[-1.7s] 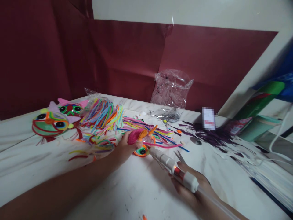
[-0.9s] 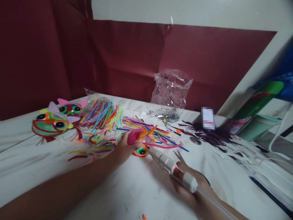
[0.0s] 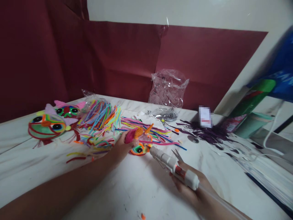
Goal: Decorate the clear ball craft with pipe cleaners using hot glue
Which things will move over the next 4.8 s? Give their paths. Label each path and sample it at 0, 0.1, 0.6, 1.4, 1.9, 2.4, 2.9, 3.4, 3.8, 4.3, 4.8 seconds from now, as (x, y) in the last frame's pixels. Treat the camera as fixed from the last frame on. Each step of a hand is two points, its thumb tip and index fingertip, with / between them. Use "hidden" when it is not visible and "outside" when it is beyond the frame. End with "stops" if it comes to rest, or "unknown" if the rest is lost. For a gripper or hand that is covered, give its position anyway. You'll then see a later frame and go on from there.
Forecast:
white hot glue gun: (174, 168) (173, 168) (172, 169) (172, 169) (172, 168) (173, 167) (174, 166) (173, 166) (175, 164) (176, 162) (178, 160)
right hand: (174, 175)/(176, 182) (172, 176)/(174, 180) (173, 175)/(177, 182) (174, 177)/(175, 182) (174, 175)/(175, 180) (173, 176)/(176, 181) (174, 173)/(178, 181) (174, 174)/(177, 182) (175, 174)/(177, 181) (175, 172)/(173, 176) (176, 171)/(173, 175)

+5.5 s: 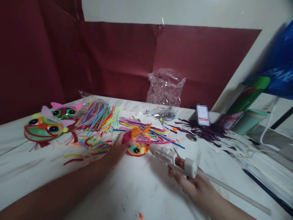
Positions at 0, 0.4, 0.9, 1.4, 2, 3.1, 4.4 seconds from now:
white hot glue gun: (174, 161) (177, 185) (166, 199) stops
long pink pipe cleaner: (160, 142) (160, 140) (161, 143) (177, 147) (179, 146) (173, 137) hidden
right hand: (173, 169)/(170, 174) (175, 188)/(174, 190) (176, 181)/(167, 174) (151, 150)/(143, 151) (148, 154)/(142, 154) (144, 153)/(143, 158) (147, 146)/(152, 151)

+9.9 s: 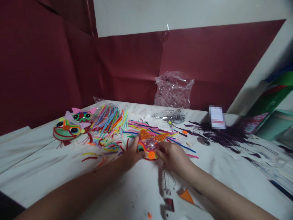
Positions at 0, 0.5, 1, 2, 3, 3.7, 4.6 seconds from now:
long pink pipe cleaner: (191, 155) hidden hidden (194, 156) (195, 156) (192, 149) hidden
left hand: (149, 153)/(146, 135) (150, 158)/(144, 138) (149, 153)/(147, 136) (146, 151)/(148, 136) (147, 149)/(147, 134) (148, 148)/(147, 134) (149, 146)/(147, 134)

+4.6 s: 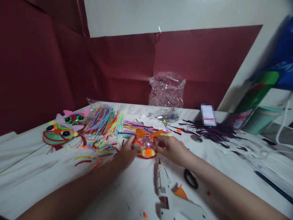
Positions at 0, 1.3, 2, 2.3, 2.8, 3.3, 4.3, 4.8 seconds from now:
long pink pipe cleaner: hidden (177, 135) (173, 129) (166, 125) (169, 121) (166, 128) (165, 127) (163, 129)
left hand: (143, 147)/(142, 135) (144, 146)/(143, 135) (145, 146)/(143, 135) (144, 145)/(143, 136) (144, 146)/(143, 136) (143, 147)/(142, 136) (143, 148)/(141, 136) (146, 153)/(140, 136)
right hand: (156, 148)/(157, 149) (158, 148)/(156, 153) (156, 148)/(154, 152) (157, 143)/(154, 147) (161, 139)/(159, 143) (153, 149)/(152, 152) (154, 153)/(152, 155) (154, 152)/(156, 156)

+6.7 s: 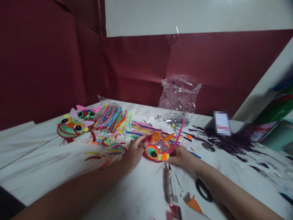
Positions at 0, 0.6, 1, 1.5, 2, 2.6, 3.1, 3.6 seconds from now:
clear ball craft with orange ears: (157, 148) (153, 145) (151, 143) (154, 145) (153, 145) (153, 146) stops
long pink pipe cleaner: (178, 136) (171, 136) (170, 129) (176, 132) (169, 143) (203, 164) (204, 164) (205, 167)
left hand: (148, 141)/(147, 136) (153, 148)/(144, 132) (156, 149)/(147, 132) (156, 148)/(147, 133) (154, 147)/(147, 134) (155, 152)/(145, 134) (155, 151)/(147, 134) (154, 148)/(148, 135)
right hand: (163, 162)/(156, 152) (158, 158)/(160, 154) (159, 148)/(163, 153) (176, 137)/(174, 132) (173, 142)/(171, 141) (164, 148)/(165, 152) (164, 151)/(163, 154) (164, 151)/(162, 152)

